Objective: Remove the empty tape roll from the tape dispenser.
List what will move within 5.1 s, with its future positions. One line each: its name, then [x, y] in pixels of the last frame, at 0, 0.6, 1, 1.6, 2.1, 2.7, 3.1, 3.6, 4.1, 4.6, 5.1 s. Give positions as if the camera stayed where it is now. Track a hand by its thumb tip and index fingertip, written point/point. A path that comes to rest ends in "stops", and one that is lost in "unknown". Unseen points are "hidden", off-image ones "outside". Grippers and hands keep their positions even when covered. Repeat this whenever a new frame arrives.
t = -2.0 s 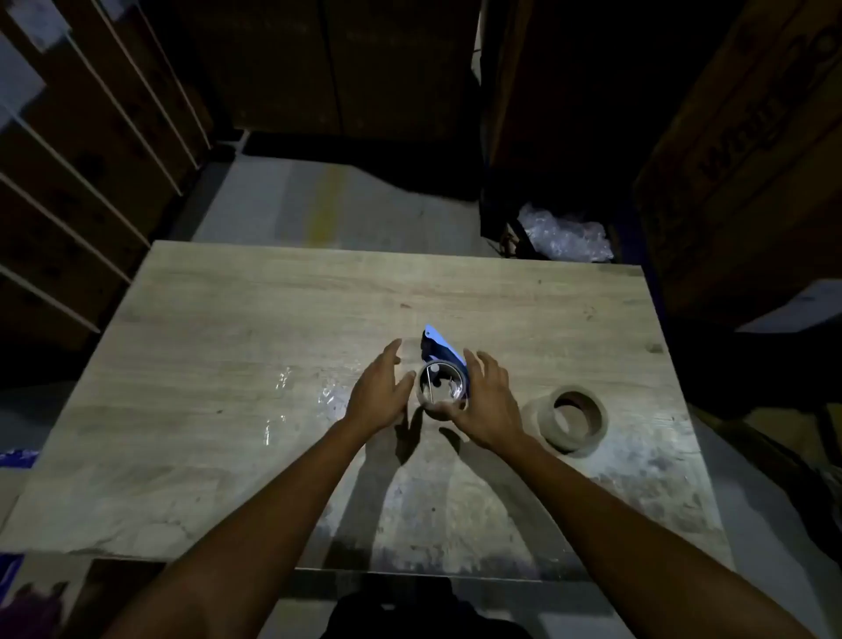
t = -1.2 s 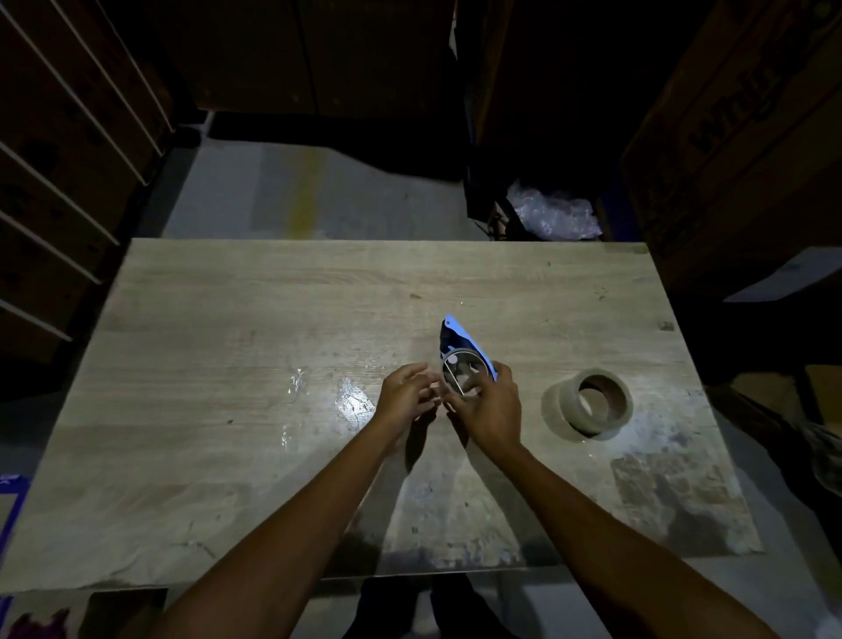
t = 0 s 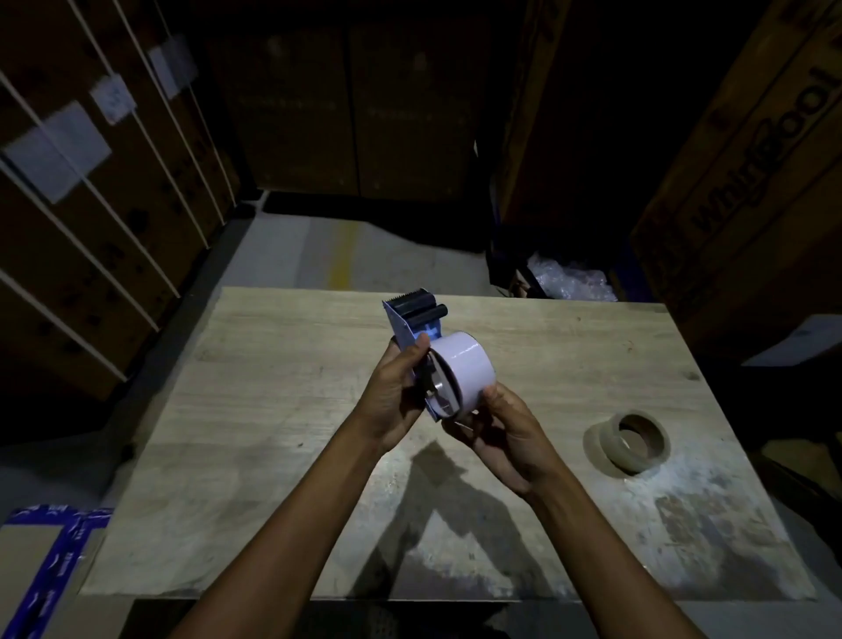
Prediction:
blue tape dispenser: [424, 349] [407, 342] [418, 339] [426, 347] [448, 323] [495, 341] [520, 325] [539, 319] [547, 338] [547, 345] [521, 330]
empty cardboard tape core: [459, 373] [439, 357] [444, 357] [446, 363] [461, 362] [499, 368] [520, 363] [539, 355] [536, 371] [550, 379] [545, 355]
left hand: [431, 341]/[436, 323] [418, 320]/[410, 324] [354, 311]/[419, 324] [387, 307]/[438, 325] [453, 328]/[473, 339] [483, 361]/[505, 347] [512, 335]/[516, 354] [528, 331]/[525, 352] [536, 342]/[529, 364] [538, 324]/[543, 347] [508, 321]/[521, 331]
right hand: [475, 391]/[449, 381] [476, 339]/[449, 357] [464, 321]/[440, 326] [464, 325]/[453, 335] [438, 366]/[470, 329] [533, 317]/[510, 347] [540, 323]/[513, 340] [564, 314]/[537, 333] [570, 314]/[556, 333] [570, 314]/[556, 333] [551, 344]/[559, 316]

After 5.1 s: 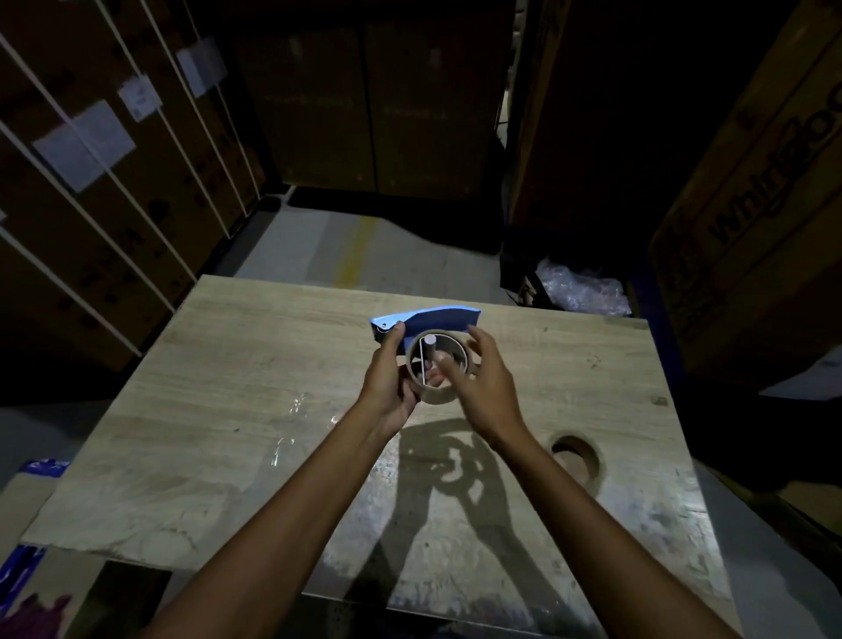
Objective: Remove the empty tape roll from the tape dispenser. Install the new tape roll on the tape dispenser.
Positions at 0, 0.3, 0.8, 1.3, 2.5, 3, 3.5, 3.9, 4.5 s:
blue tape dispenser: [421, 337] [416, 337] [404, 339] [369, 342] [394, 340] [406, 344] [398, 343] [401, 343] [399, 383]
empty cardboard tape core: [437, 365] [431, 363] [421, 361] [389, 355] [465, 350] [537, 366] [533, 384] stops
left hand: [408, 327]/[426, 338] [405, 331]/[421, 341] [393, 341]/[408, 346] [358, 341]/[373, 348] [378, 330]/[389, 342] [393, 336]/[402, 342] [389, 335]/[398, 341] [391, 335]/[401, 343] [385, 369]/[393, 383]
right hand: [437, 354]/[464, 325] [403, 388]/[449, 318] [394, 384]/[427, 332] [361, 375]/[413, 328] [438, 358]/[488, 328] [516, 378]/[556, 348] [512, 387]/[545, 370] [509, 409]/[551, 366] [428, 391]/[435, 357]

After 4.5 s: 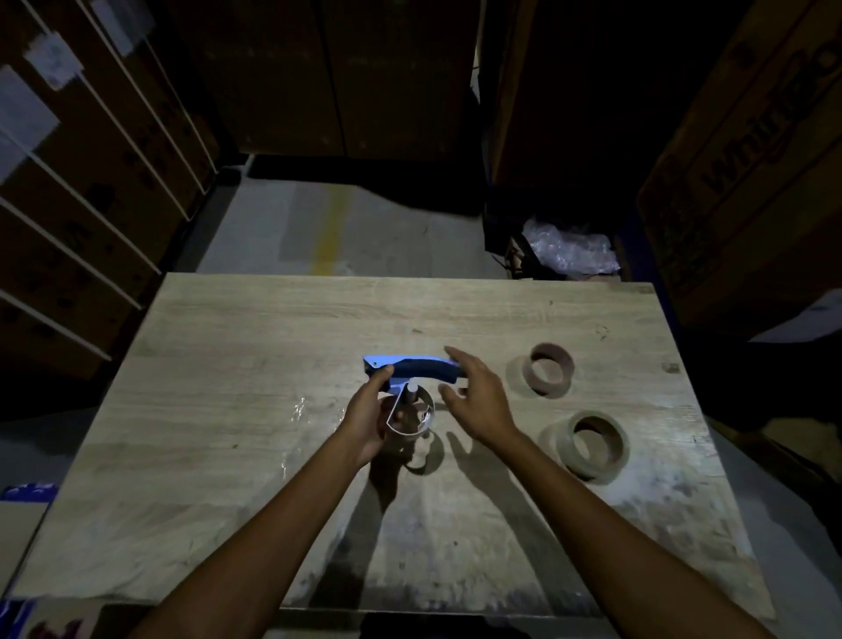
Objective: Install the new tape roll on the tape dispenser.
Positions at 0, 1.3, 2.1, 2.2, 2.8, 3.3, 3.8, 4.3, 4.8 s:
blue tape dispenser: [409, 382] [373, 414] [374, 405] stops
full roll of clear tape: [592, 444] [592, 444] [592, 444] [595, 443] [596, 443] [523, 421] [403, 418] [344, 427] [337, 433]
left hand: [394, 370]/[404, 384] [370, 433]/[358, 427] [481, 409]/[485, 408] [511, 416]/[514, 413] [567, 432]/[581, 431] [493, 414]/[502, 398] [370, 413]/[380, 410] [328, 441]/[327, 418] [317, 444]/[314, 431]
right hand: [443, 389]/[446, 351] [403, 451]/[391, 429] [574, 441]/[613, 418] [589, 442]/[630, 423] [622, 454]/[615, 443] [549, 417]/[550, 413] [389, 443]/[410, 400] [331, 443]/[354, 447] [321, 445]/[344, 452]

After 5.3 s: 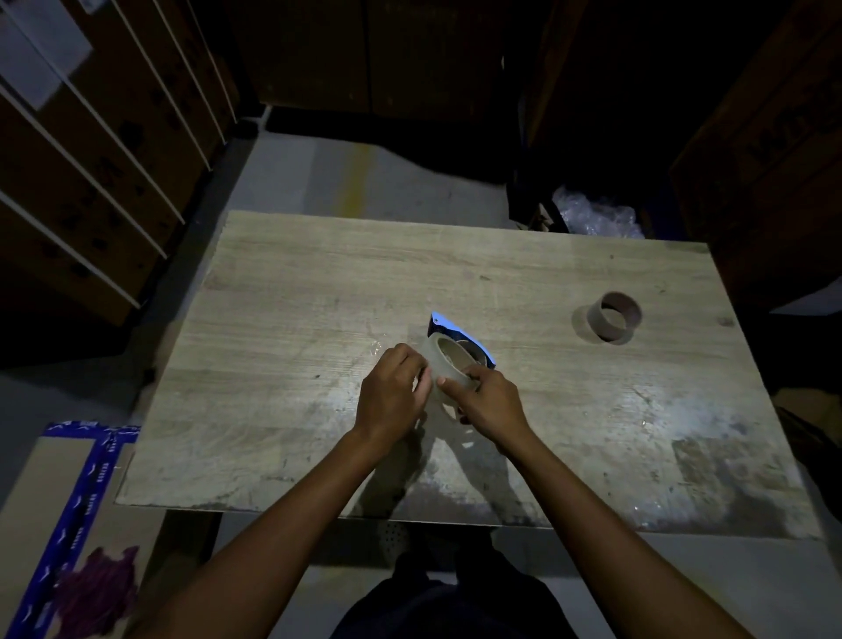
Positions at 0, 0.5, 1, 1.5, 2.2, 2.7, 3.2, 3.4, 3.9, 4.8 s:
full roll of clear tape: [450, 364] [448, 406] [443, 413] [442, 413] [442, 413] [443, 412] [453, 409] [469, 389] [481, 341] [470, 355]
left hand: [423, 371]/[422, 373] [421, 428]/[419, 430] [413, 432]/[414, 436] [434, 345]/[442, 333] [442, 345]/[439, 337] [426, 353]/[421, 333] [449, 437]/[431, 404] [452, 413]/[441, 386] [452, 362]/[454, 363] [446, 369]/[448, 373]
right hand: [439, 375]/[451, 372] [442, 441]/[452, 429] [461, 401]/[469, 382] [485, 378]/[478, 355] [473, 368]/[485, 374] [458, 395]/[475, 378] [477, 404]/[477, 395] [491, 383]/[492, 383] [505, 336]/[504, 332] [494, 348]/[496, 345]

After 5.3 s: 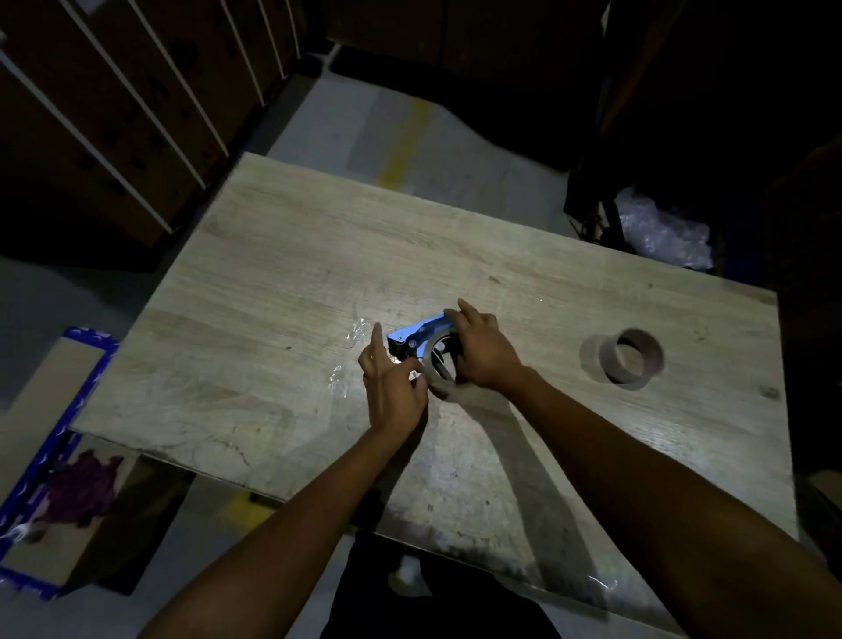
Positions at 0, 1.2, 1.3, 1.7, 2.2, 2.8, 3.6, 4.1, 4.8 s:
blue tape dispenser: [424, 340] [441, 356] [441, 359] [440, 353] [447, 373] [449, 367] [454, 378] [450, 383] [446, 383]
full roll of clear tape: [447, 362] [448, 392] [448, 397] [459, 384] [460, 375] [462, 378] [469, 406] [467, 421] [468, 410]
left hand: [416, 376]/[419, 376] [419, 365]/[422, 364] [419, 369]/[421, 367] [439, 354]/[441, 357] [444, 344]/[446, 351] [442, 341]/[440, 348] [457, 349]/[456, 357] [461, 356]/[461, 348] [423, 353]/[424, 359]
right hand: [460, 357]/[450, 312] [458, 393]/[456, 384] [456, 396]/[454, 390] [470, 357]/[465, 358] [452, 349]/[457, 354] [457, 357]/[461, 357] [465, 354]/[467, 353] [464, 371]/[470, 374] [457, 367]/[462, 366]

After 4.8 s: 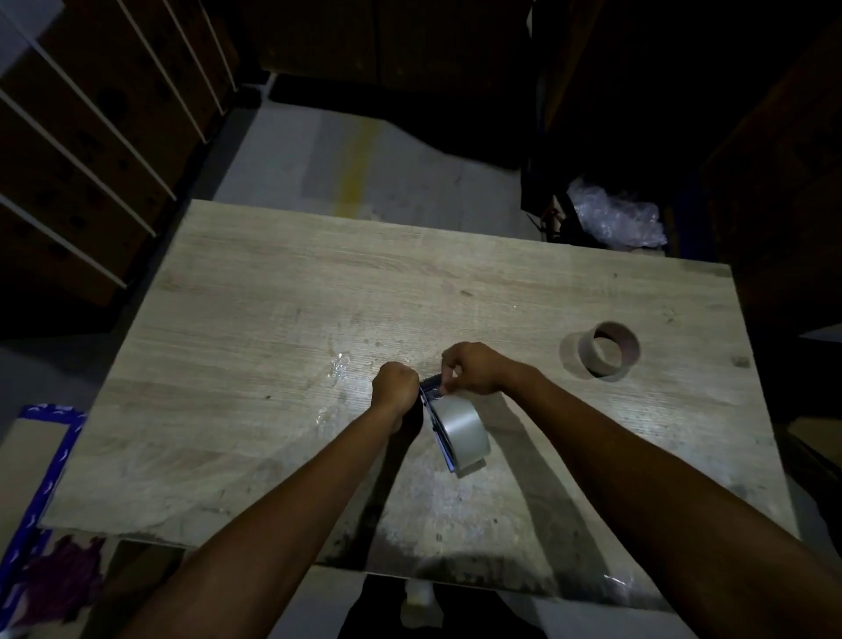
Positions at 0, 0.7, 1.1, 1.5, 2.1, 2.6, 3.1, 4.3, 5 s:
blue tape dispenser: [434, 406] [438, 396] [425, 400] [408, 355] [378, 320] [359, 320] [345, 323] [341, 326] [343, 305]
full roll of clear tape: [460, 430] [452, 430] [440, 439] [417, 402] [377, 384] [354, 387] [337, 396] [337, 403] [352, 385]
left hand: [406, 380]/[409, 386] [428, 393]/[442, 383] [421, 367]/[442, 380] [396, 302]/[428, 332] [343, 261]/[409, 301] [319, 244]/[397, 302] [297, 236]/[394, 304] [328, 259]/[375, 281] [302, 214]/[379, 260]
right hand: [443, 388]/[448, 387] [447, 388]/[454, 390] [438, 388]/[447, 393] [417, 333]/[426, 340] [387, 262]/[395, 274] [367, 228]/[372, 240] [359, 230]/[364, 243] [330, 303]/[326, 293] [401, 301]/[377, 321]

